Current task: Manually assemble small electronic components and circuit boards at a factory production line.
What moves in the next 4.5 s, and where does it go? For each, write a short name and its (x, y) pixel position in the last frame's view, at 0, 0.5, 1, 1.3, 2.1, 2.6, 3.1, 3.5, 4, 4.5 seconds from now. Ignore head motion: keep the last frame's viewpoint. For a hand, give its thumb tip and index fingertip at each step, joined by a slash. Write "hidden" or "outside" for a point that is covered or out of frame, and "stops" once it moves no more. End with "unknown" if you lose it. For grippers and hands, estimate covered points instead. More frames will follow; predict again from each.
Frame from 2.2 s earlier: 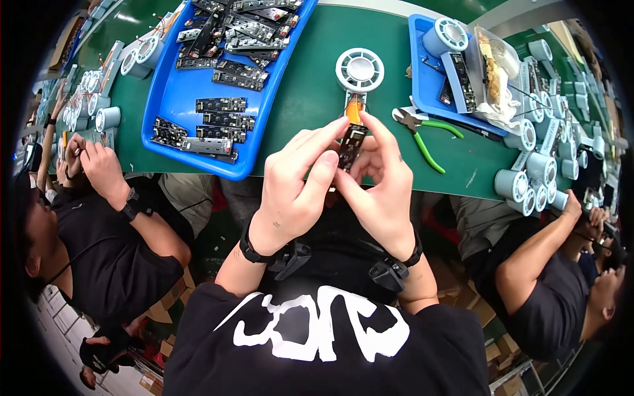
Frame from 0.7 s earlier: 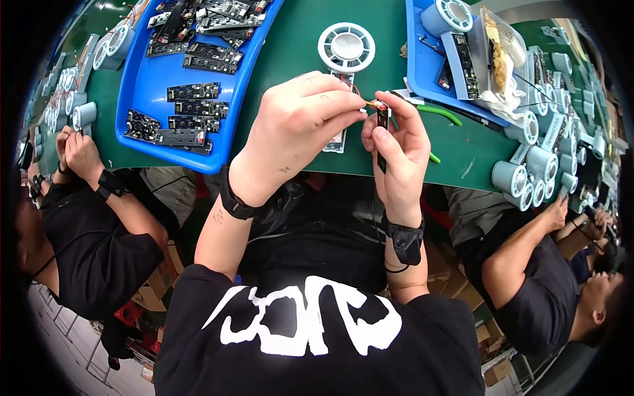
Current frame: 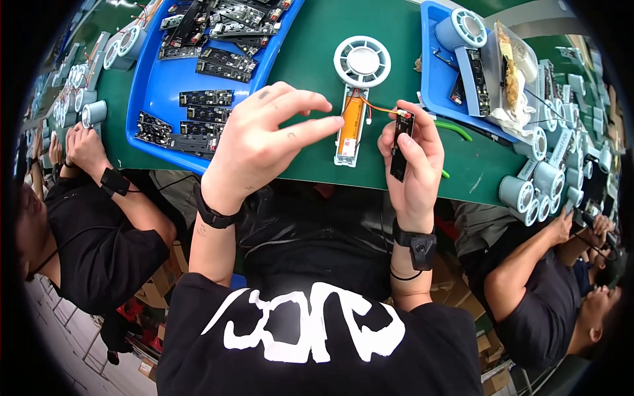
black circuit board: (401, 145) (372, 145) (397, 141) (404, 143) (399, 144) (395, 138) (395, 138) (391, 138) (389, 132) (385, 136)
left hand: (311, 124)/(332, 109) (312, 123)/(327, 113) (358, 113)/(354, 107) (375, 115)/(373, 108) (350, 116)/(359, 106) (372, 115)/(376, 105) (369, 113)/(373, 106) (370, 118)/(377, 111) (371, 119)/(378, 111) (371, 125)/(375, 113)
right hand: (398, 135)/(397, 101) (360, 154)/(368, 115) (388, 134)/(395, 98) (397, 134)/(401, 101) (391, 136)/(393, 104) (387, 136)/(393, 105) (387, 138)/(394, 109) (386, 139)/(393, 106) (383, 142)/(390, 112) (376, 146)/(384, 116)

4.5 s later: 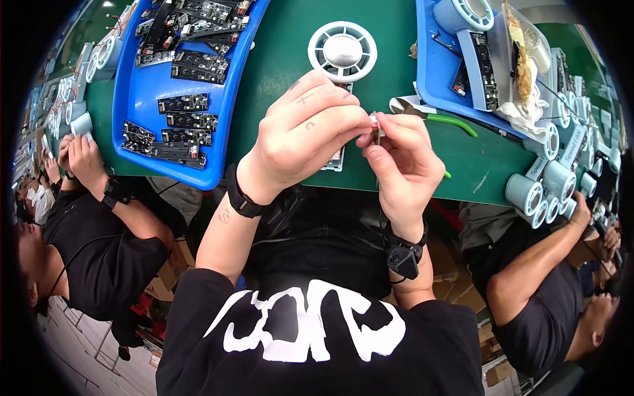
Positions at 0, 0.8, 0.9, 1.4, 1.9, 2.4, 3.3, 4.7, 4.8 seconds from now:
black circuit board: (377, 137) (387, 145) (387, 144) (387, 145) (386, 149) (385, 145) (383, 137) stops
left hand: (362, 124)/(365, 112) (357, 130)/(368, 114) (357, 129)/(368, 115) (355, 141)/(369, 122) (359, 147)/(369, 120) (359, 116)/(367, 101) (353, 124)/(355, 116) stops
right hand: (368, 148)/(376, 114) (369, 162)/(388, 126) (369, 163)/(389, 129) (371, 167)/(388, 132) (367, 178)/(384, 135) (376, 165)/(392, 116) (367, 144)/(385, 121) (375, 150)/(380, 119) (375, 152)/(379, 121)

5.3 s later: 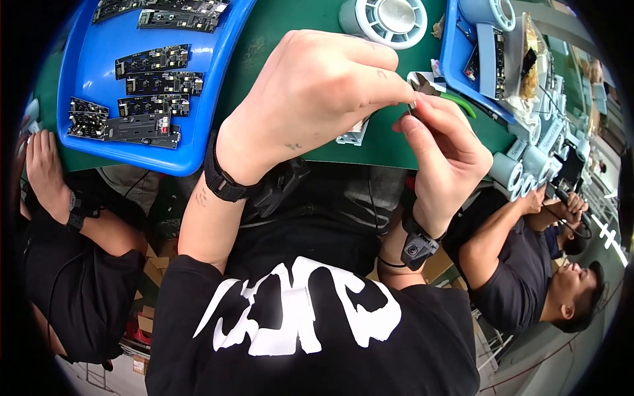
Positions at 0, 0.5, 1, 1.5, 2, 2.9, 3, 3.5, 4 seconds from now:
light blue handheld fan body: (384, 40) (384, 40) (375, 33) (372, 45) (376, 40) (373, 34) stops
black circuit board: (410, 110) (415, 88) (408, 47) (395, 58) (396, 54) (392, 59) (391, 60) (387, 53) (384, 58)
left hand: (383, 95)/(404, 85) (376, 86)/(390, 48) (378, 54)/(366, 32) (356, 51)/(355, 40) (366, 56)/(366, 42) (353, 53)/(361, 44) (353, 55)/(361, 47) (347, 54)/(357, 35) (346, 65)/(361, 44)
right hand: (406, 121)/(415, 95) (406, 98)/(412, 74) (405, 57)/(408, 39) (382, 59)/(394, 48) (381, 52)/(399, 44) (382, 62)/(398, 48) (381, 64)/(399, 47) (379, 52)/(399, 33) (380, 59)/(393, 48)

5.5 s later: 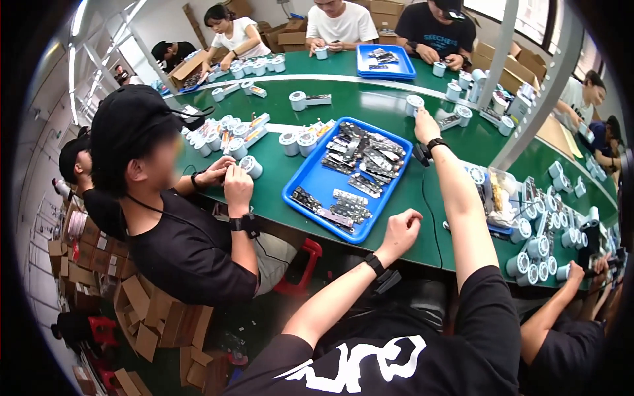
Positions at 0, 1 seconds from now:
light blue handheld fan body: (416, 109) (436, 119)

